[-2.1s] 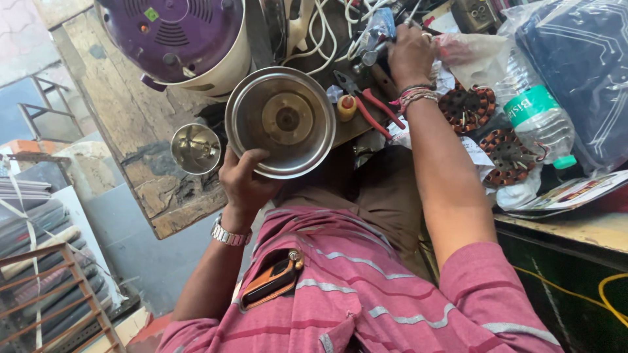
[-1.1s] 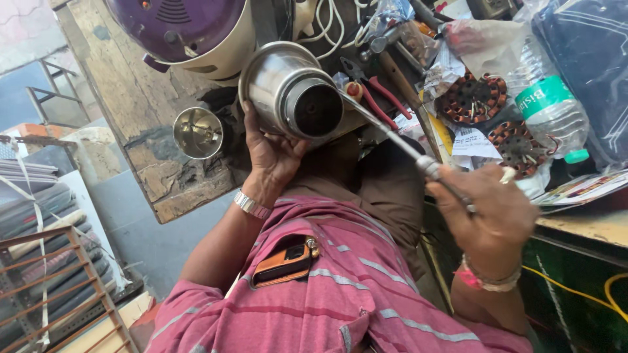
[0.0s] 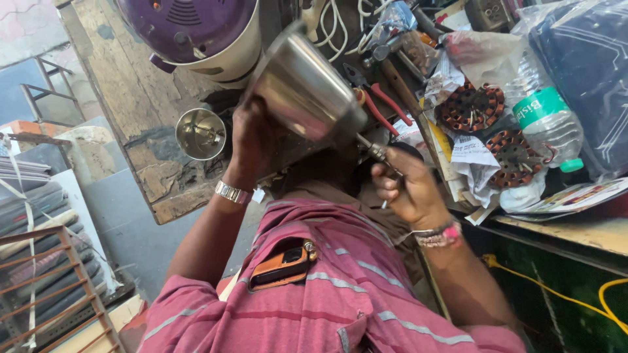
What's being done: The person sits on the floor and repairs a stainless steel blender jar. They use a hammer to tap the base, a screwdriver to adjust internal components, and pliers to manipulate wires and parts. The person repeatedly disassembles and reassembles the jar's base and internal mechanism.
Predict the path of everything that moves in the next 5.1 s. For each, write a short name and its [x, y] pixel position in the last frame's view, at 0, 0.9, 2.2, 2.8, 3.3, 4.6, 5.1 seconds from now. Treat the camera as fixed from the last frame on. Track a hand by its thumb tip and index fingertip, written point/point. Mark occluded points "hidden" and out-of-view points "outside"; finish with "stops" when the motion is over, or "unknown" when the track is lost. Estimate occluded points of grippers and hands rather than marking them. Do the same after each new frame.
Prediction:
stainless steel blender jar: [306, 90] [318, 96] [315, 108] [308, 93] [310, 83] [292, 97] [276, 109]
long metal T-handle screwdriver: [373, 150] [379, 155] [374, 164] [374, 159] [380, 158] [460, 180] [372, 159]
left hand: [253, 104]/[271, 87] [232, 77]/[275, 79] [276, 75]/[289, 92] [266, 78]/[260, 106] [266, 58]/[257, 90] [282, 111]/[274, 117] [296, 143]/[271, 115]
right hand: [393, 150]/[379, 140] [387, 173]/[392, 158] [376, 175]/[375, 159] [387, 167]/[377, 150] [381, 175]/[378, 152] [479, 207]/[482, 183] [390, 186]/[390, 162]

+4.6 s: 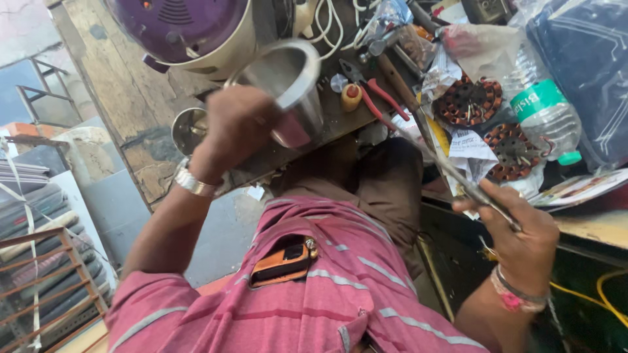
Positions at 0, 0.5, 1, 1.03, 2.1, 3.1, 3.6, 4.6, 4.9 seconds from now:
stainless steel blender jar: [286, 94] [271, 106] [307, 104] [309, 104] [335, 94] [362, 129] [357, 137] [368, 141] [356, 147]
long metal T-handle screwdriver: [456, 177] [368, 157] [408, 175] [403, 173] [387, 137] hidden hidden hidden hidden
left hand: [277, 109]/[269, 114] [291, 140]/[266, 112] [295, 151]/[287, 143] [296, 152]/[288, 143] [328, 169]/[330, 126] [275, 71]/[300, 81] [289, 74]/[316, 102] [292, 125]/[317, 97] [294, 103]/[316, 124]
right hand: [476, 205]/[478, 181] [387, 184]/[387, 159] [416, 204]/[429, 186] [410, 198]/[425, 181] [401, 150]/[393, 128] [423, 144]/[411, 138] [418, 148]/[403, 142] [416, 151]/[403, 142] [404, 151]/[394, 146]

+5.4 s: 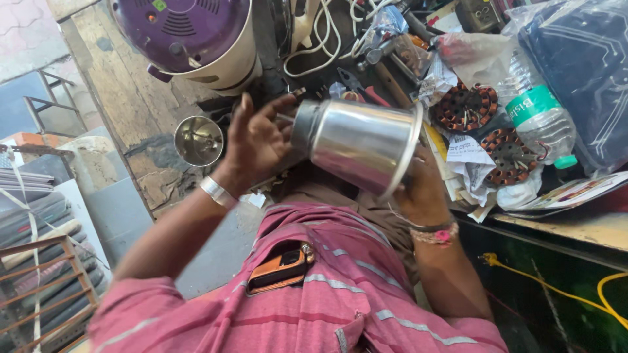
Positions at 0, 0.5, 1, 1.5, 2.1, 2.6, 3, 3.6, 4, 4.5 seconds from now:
stainless steel blender jar: [357, 143] [301, 132] [251, 123] [248, 132] [269, 133] [298, 127] [301, 134] [301, 145] [300, 151] [279, 132]
long metal T-handle screwdriver: hidden [350, 171] [431, 17] hidden hidden hidden hidden hidden hidden hidden
metal blender blade with shaft: hidden hidden [297, 86] [292, 86] [306, 62] hidden hidden hidden hidden [338, 154]
left hand: [244, 98]/[291, 96] [249, 105]/[275, 100] [246, 107]/[276, 102] [244, 113]/[270, 106] [252, 114]/[277, 107] [259, 107]/[285, 102] [258, 107]/[287, 105] [260, 109]/[287, 110] [256, 113]/[279, 109] [241, 113]/[227, 100]
right hand: [390, 166]/[380, 149] [369, 186]/[363, 166] [430, 38]/[421, 31] [303, 77]/[302, 77] [313, 69]/[315, 54] [318, 127]/[310, 107] [318, 133]/[307, 121] [308, 150]/[304, 143] [300, 162]/[292, 143] [342, 152]/[344, 144]

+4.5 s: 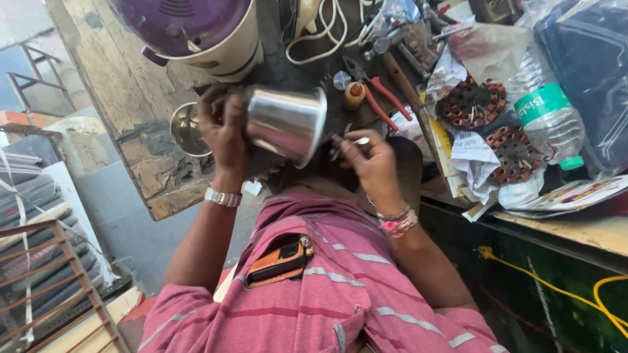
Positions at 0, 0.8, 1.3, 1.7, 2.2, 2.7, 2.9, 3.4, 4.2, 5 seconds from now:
stainless steel blender jar: [281, 123] [308, 107] stops
metal blender blade with shaft: [339, 145] [360, 99] [352, 103] [350, 104] [334, 103] [320, 100] [318, 101] [338, 92] [318, 96] [321, 101]
dark dirty rag: [232, 136] [232, 136] [232, 136] [260, 112] [251, 115] [289, 134] [287, 139] [259, 108] [308, 160] [304, 172]
left hand: [238, 99]/[224, 85] [323, 113]/[283, 78] [257, 131]/[237, 100] [243, 108]/[235, 101] [246, 70]/[248, 61] [311, 106]/[316, 93] [304, 112]/[314, 96] [251, 71]/[248, 57] [317, 110]/[313, 91] [318, 114]/[316, 93]
right hand: [343, 143]/[345, 134] [370, 111]/[368, 102] [356, 108]/[363, 103] [351, 108]/[357, 103] [339, 108]/[342, 102] [323, 108]/[326, 100] [326, 104]/[325, 97] [358, 87]/[353, 82] [331, 114]/[327, 102] [337, 104]/[339, 87]

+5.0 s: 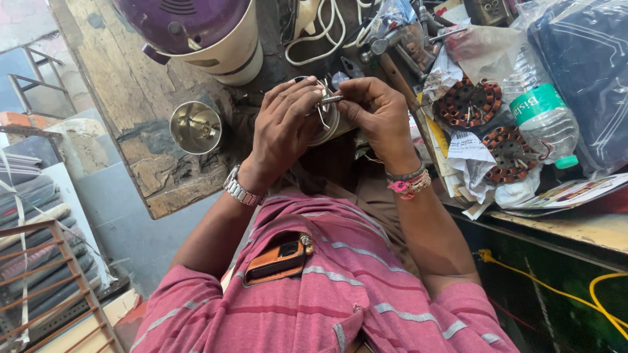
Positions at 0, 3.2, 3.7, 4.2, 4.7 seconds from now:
metal blender blade with shaft: [325, 100] [306, 50] [319, 66] [311, 102] [316, 127]
dark dirty rag: [307, 169] [291, 177] stops
small piece of sandpaper: hidden hidden [337, 44] [330, 103] [326, 133]
left hand: [321, 113]/[320, 92] [309, 63]/[301, 49] [310, 73]/[312, 58] [306, 113]/[308, 97] [310, 135]/[312, 119]
right hand: [340, 104]/[342, 88] outside [341, 50]/[346, 29] [330, 107]/[328, 97] [329, 140]/[329, 129]

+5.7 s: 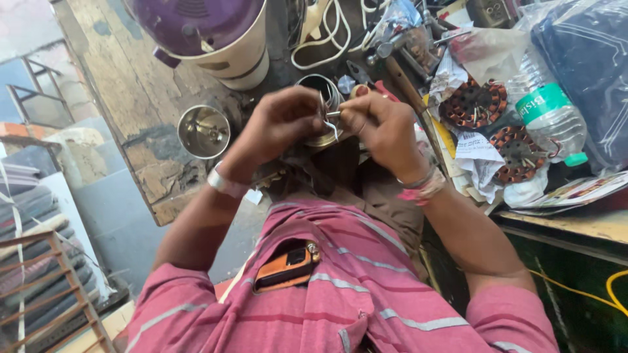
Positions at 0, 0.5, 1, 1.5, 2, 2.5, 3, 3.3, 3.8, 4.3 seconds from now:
metal blender blade with shaft: [328, 116] [326, 116] [322, 117] [326, 128] [325, 123] [332, 112] [325, 126] [328, 130] [327, 124] [335, 130]
small piece of sandpaper: [343, 115] [333, 117] [336, 118] hidden hidden hidden [335, 126] [337, 126] [339, 124] [342, 128]
left hand: [323, 122]/[326, 103] [317, 117]/[319, 105] [319, 123]/[324, 106] [319, 127]/[326, 116] [319, 122]/[326, 105] [317, 131]/[323, 117] [318, 126]/[324, 112] [328, 138]/[328, 126] [319, 123]/[327, 111] [315, 140]/[323, 128]
right hand: [349, 105]/[345, 104] [342, 117]/[339, 109] [339, 120]/[336, 109] [340, 132]/[335, 122] [332, 123]/[332, 114] [352, 113]/[350, 109] [343, 132]/[341, 120] [339, 129]/[338, 122] [348, 127]/[351, 119] [345, 122]/[342, 116]

